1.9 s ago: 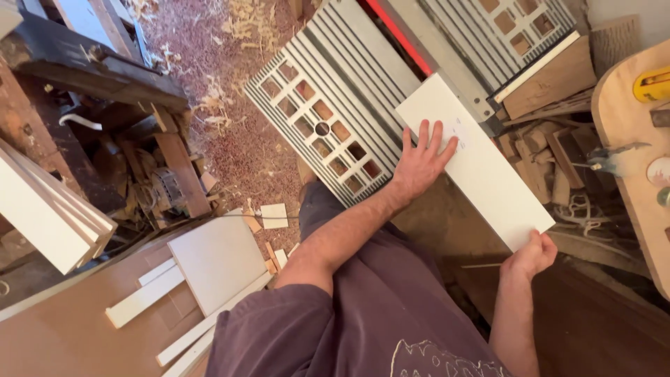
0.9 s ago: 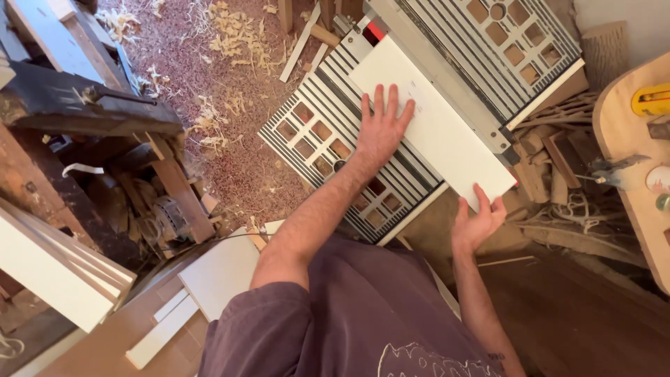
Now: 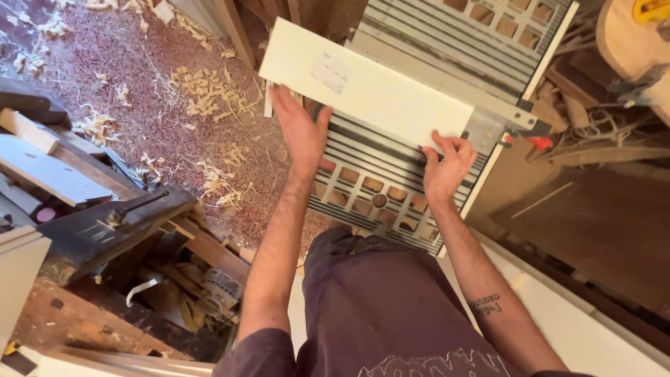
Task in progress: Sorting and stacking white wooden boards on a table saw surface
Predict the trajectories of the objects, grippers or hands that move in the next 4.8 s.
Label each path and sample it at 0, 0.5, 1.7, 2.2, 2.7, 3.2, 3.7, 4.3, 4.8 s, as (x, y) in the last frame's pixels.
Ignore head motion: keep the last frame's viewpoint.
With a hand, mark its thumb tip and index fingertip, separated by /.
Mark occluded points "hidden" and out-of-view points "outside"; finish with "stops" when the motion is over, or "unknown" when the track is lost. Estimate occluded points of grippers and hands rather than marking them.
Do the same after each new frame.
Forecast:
white board with label: (364, 88) (332, 76) (185, 159) outside outside outside stops
white board with label: hidden hidden (3, 313) (3, 313) (3, 313) (2, 318) outside (387, 248) (528, 197)
left hand: (330, 111)/(286, 85) (314, 91)/(283, 85) (211, 228)/(202, 216) outside outside outside outside (351, 302)/(342, 282) (518, 232)/(510, 240)
right hand: (422, 151)/(434, 136) (390, 131)/(398, 115) (299, 289)/(293, 281) (299, 338)/(297, 334) (3, 349)/(51, 311) outside/(4, 304) outside (479, 268)/(474, 260) (616, 226)/(603, 225)

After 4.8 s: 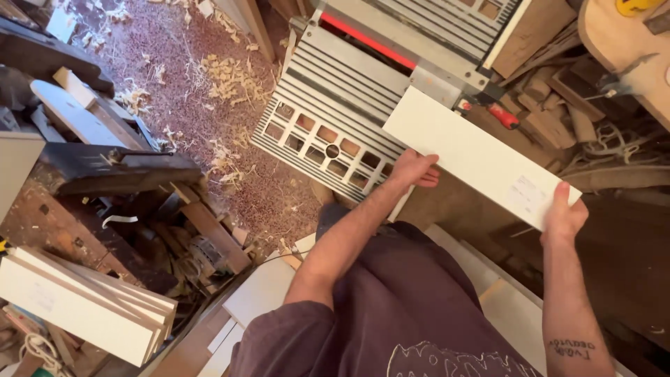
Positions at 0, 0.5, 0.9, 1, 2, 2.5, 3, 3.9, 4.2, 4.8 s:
white board with label: (482, 159) (486, 142) (474, 126) (469, 122) (381, 70) (323, 38) (255, 4) (89, 248) (65, 307) (56, 307)
left hand: (437, 159)/(433, 172) (434, 139)/(443, 122) (424, 126)/(430, 105) (418, 126)/(425, 102) (326, 57)/(330, 38) (276, 39)/(254, 32) (263, 15)/(257, 21) (55, 322)/(74, 318) (43, 362)/(62, 358) (7, 368)/(13, 376)
right hand: (563, 185)/(555, 189) (568, 173)/(579, 184) (545, 171)/(567, 163) (535, 169)/(564, 160) (424, 124)/(434, 108) (354, 78)/(362, 60) (280, 39)/(283, 19) (200, 209)/(196, 208) (74, 179)/(83, 180) outside

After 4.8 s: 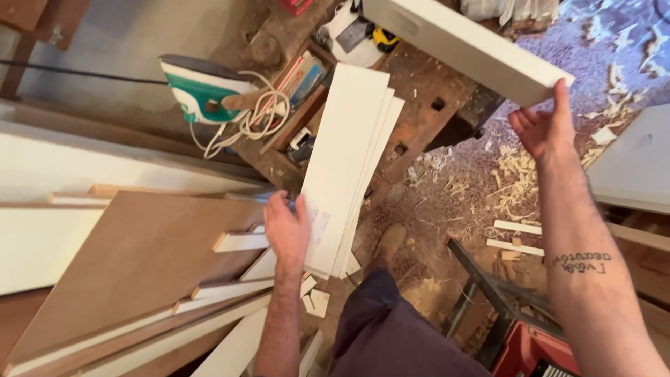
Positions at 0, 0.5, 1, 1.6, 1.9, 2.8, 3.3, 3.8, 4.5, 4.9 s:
white board with label: (463, 52) (446, 61) (544, 220) outside outside outside outside outside outside outside
left hand: (299, 197)/(285, 194) (344, 158)/(326, 141) (596, 287)/(590, 244) outside outside outside outside outside outside outside
right hand: (558, 79)/(539, 115) (557, 113)/(538, 124) outside/(526, 344) outside outside outside outside outside outside outside

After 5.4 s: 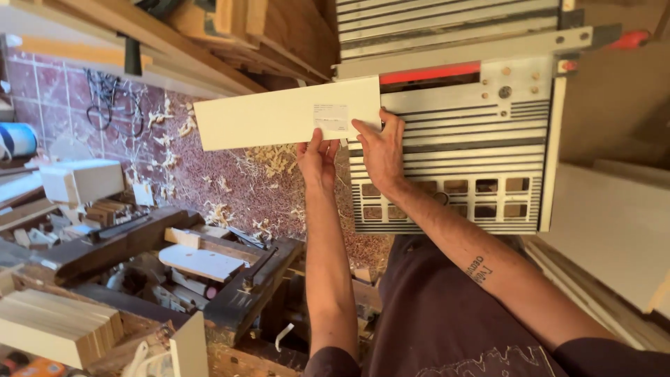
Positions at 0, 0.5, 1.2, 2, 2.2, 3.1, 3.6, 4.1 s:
white board with label: (288, 113) (243, 236) outside outside outside stops
white board with label: (189, 348) (189, 348) (197, 345) (206, 341) (207, 355) (583, 154) (624, 89) (601, 77)
left hand: (316, 129)/(310, 131) (236, 292)/(234, 287) outside outside outside (581, 247)/(575, 227) (608, 155)/(624, 132) (576, 141)/(586, 119)
right hand: (358, 137)/(354, 125) (312, 356)/(301, 336) outside outside outside outside outside outside

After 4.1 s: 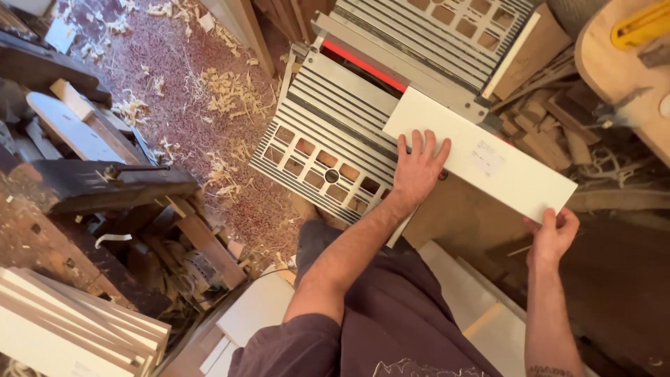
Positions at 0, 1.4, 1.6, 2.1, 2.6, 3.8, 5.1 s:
white board with label: (479, 156) (327, 62) (311, 49) (250, 14) (147, 33) (30, 344) (46, 342)
left hand: (434, 157)/(444, 138) (288, 69)/(275, 33) (277, 63)/(243, 47) (259, 32)/(256, 39) (121, 46)/(123, 48) outside outside
right hand: (552, 211)/(559, 210) (385, 126)/(392, 109) (363, 111)/(369, 95) (304, 79)/(306, 60) (139, 80)/(137, 61) (130, 225)/(137, 220) outside

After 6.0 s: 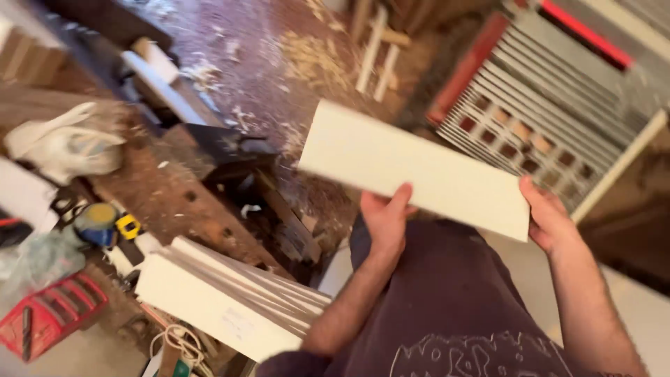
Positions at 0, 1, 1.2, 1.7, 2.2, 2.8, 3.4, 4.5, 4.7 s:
plain white board: (415, 172) outside outside outside outside outside (643, 70) outside outside
left hand: (409, 188)/(390, 184) outside outside outside outside (644, 128)/outside (572, 78)/(607, 49) (517, 14)/(502, 16) outside
right hand: (514, 183)/(516, 192) outside outside outside outside outside outside (538, 56)/(551, 37) (520, 40)/(532, 20)

